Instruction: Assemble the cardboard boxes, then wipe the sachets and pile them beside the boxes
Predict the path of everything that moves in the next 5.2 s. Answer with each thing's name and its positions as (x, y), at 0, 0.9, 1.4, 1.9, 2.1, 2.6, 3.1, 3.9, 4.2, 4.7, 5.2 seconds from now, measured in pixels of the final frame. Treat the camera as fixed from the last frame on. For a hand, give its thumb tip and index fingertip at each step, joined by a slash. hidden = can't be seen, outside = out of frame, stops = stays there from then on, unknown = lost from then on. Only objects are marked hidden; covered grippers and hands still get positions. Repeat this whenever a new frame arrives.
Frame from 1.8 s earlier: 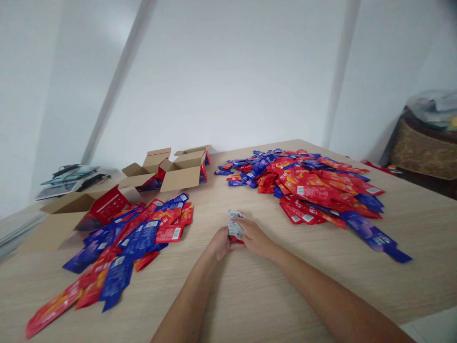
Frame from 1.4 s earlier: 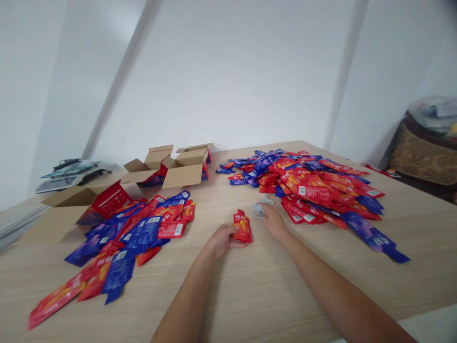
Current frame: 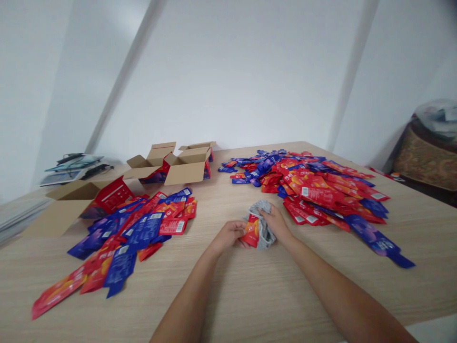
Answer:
grey cloth: (263, 223) (238, 230) (264, 218) (251, 221) (260, 211) (255, 208) (254, 222) (250, 216) (269, 213) (251, 216) (258, 216)
red sachet: (251, 232) (247, 209) (220, 213) (146, 226) stops
blue sachet: hidden hidden hidden hidden hidden hidden (233, 201) (243, 226) (245, 219) (239, 229) (246, 224)
blue sachet: hidden hidden hidden hidden hidden hidden (253, 201) (241, 203) stops
left hand: (250, 232)/(252, 232) (235, 214)/(245, 214) (218, 209)/(218, 205) (232, 200)/(229, 199) (246, 189)/(239, 184) (253, 180)/(247, 174) (249, 205)/(242, 195) (246, 234)/(240, 215) (240, 221)/(240, 219) (238, 227)/(240, 221) (252, 231)/(248, 224)
right hand: (257, 209)/(257, 208) (248, 240)/(231, 219) (270, 215)/(262, 198) (246, 237)/(244, 219) (258, 224)/(255, 210) (251, 218)/(251, 205) (262, 228)/(247, 216) (257, 225)/(249, 214) (276, 213)/(267, 204) (258, 230)/(246, 215) (255, 211)/(250, 212)

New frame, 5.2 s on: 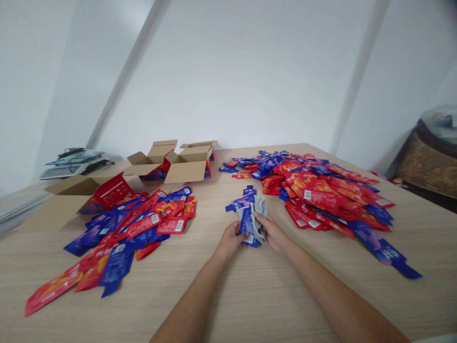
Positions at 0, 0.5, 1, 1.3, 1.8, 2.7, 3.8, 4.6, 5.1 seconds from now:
grey cloth: (259, 218) (258, 215) (267, 212) (272, 211) (265, 214) (269, 210) (260, 209) (262, 212) (261, 214)
blue sachet: (248, 227) (255, 242) (175, 198) (175, 198) hidden hidden hidden hidden hidden
blue sachet: (241, 204) (241, 204) (241, 204) (247, 201) (243, 221) (244, 232) (237, 238) (250, 231) (247, 233)
left hand: (253, 234)/(248, 226) (257, 248)/(259, 243) (212, 212)/(208, 209) (240, 214)/(237, 199) (236, 225)/(238, 225) (228, 236)/(232, 224) (227, 223)/(221, 215) (249, 232)/(249, 235) (239, 230)/(239, 233)

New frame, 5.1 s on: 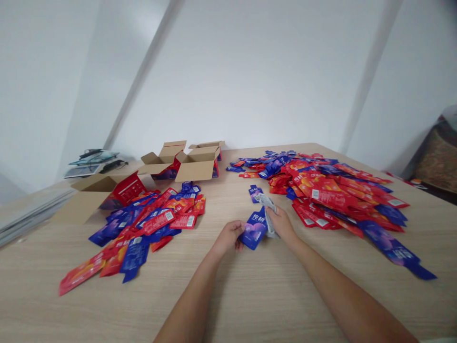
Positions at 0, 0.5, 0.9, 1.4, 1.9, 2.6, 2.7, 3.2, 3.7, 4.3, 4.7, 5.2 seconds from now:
grey cloth: (268, 212) (282, 204) (281, 202) (269, 206) (262, 211) (285, 213) (281, 213) (254, 215) (268, 211) (278, 205) (283, 207) (279, 210)
blue sachet: (255, 230) (157, 225) (157, 225) (157, 225) (157, 225) (157, 225) (157, 225) (157, 225) (157, 225) hidden hidden hidden
blue sachet: (256, 193) (256, 193) (267, 197) (260, 226) (261, 223) (264, 216) (263, 211) (253, 226) (200, 197) (169, 237) stops
left hand: (246, 226)/(247, 229) (241, 209)/(238, 204) (267, 215)/(270, 206) (255, 245)/(261, 235) (264, 235)/(260, 218) (272, 232)/(267, 215) (264, 224)/(264, 214) (253, 225)/(251, 213) (208, 208)/(201, 207) (270, 202)/(270, 194) (283, 192)/(287, 184) (250, 215)/(254, 209)
right hand: (268, 207)/(266, 206) (294, 197)/(289, 195) (290, 199)/(286, 190) (271, 215)/(262, 208) (269, 220)/(260, 215) (290, 206)/(285, 206) (288, 206)/(283, 204) (262, 222)/(251, 212) (277, 216)/(269, 207) (280, 217)/(272, 211) (285, 214)/(278, 206) (289, 213)/(280, 203)

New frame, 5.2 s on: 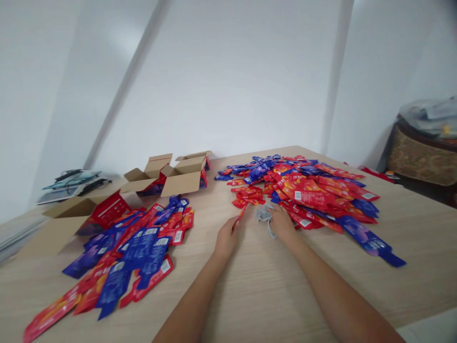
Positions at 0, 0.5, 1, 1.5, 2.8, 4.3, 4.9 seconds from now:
grey cloth: (266, 216) (234, 234) (243, 228) (265, 212) (246, 251) (261, 218) (265, 211)
red sachet: (240, 216) (244, 222) (233, 240) (231, 229) (241, 229) (189, 222) (189, 222)
left hand: (237, 225)/(241, 218) (241, 236)/(239, 228) (239, 236)/(238, 230) (224, 234)/(228, 225) (235, 236)/(230, 226) (216, 216)/(213, 215) (246, 208)/(238, 204)
right hand: (275, 218)/(267, 209) (241, 237)/(230, 228) (253, 231)/(241, 218) (273, 214)/(266, 201) (252, 245)/(241, 250) (263, 213)/(261, 207) (270, 207)/(272, 199)

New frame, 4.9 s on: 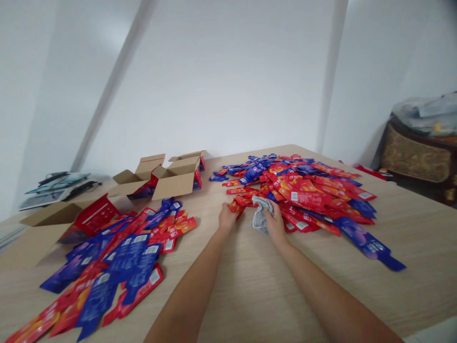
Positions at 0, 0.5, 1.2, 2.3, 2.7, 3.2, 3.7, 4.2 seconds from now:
grey cloth: (261, 213) (224, 247) (260, 214) (232, 242) (246, 228) (271, 207) (275, 203) (231, 241)
red sachet: (237, 207) (235, 230) (233, 238) (228, 253) (204, 221) (157, 232) stops
red sachet: hidden hidden hidden hidden hidden hidden (257, 208) (236, 264)
left hand: (241, 211)/(233, 207) (232, 246)/(230, 236) (225, 246)/(230, 234) (229, 238)/(231, 242) (197, 228)/(199, 230) (232, 226)/(230, 222) (271, 220)/(267, 206) (233, 269)/(245, 262)
right hand: (266, 209)/(268, 200) (232, 250)/(216, 240) (265, 214)/(260, 202) (243, 239)/(230, 230) (257, 232)/(246, 222) (278, 209)/(273, 195) (282, 207)/(279, 193) (243, 236)/(231, 229)

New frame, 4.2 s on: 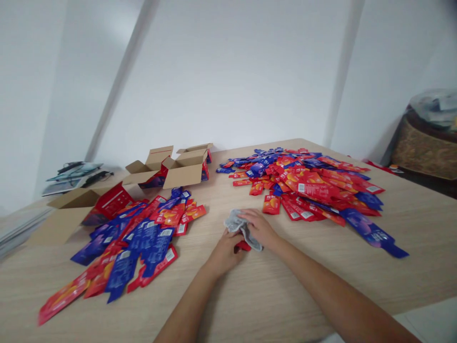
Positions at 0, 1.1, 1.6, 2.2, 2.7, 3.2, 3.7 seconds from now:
grey cloth: (239, 226) (249, 215) (259, 210) (240, 219) (252, 206) (268, 201) (267, 203)
red sachet: (243, 246) (236, 226) (239, 228) (232, 220) (248, 236) (168, 224) (168, 224)
red sachet: (271, 204) (271, 204) (271, 204) (271, 204) (271, 204) (254, 212) (240, 219)
left hand: (241, 250)/(252, 244) (232, 231)/(233, 224) (230, 229)/(230, 222) (249, 232)/(242, 223) (254, 244)/(251, 238) (209, 215)/(209, 217) (241, 221)/(235, 213)
right hand: (250, 222)/(239, 214) (256, 221)/(247, 211) (262, 209)/(255, 199) (238, 223)/(244, 203) (250, 210)/(250, 202) (270, 195)/(269, 193) (270, 194)/(266, 196)

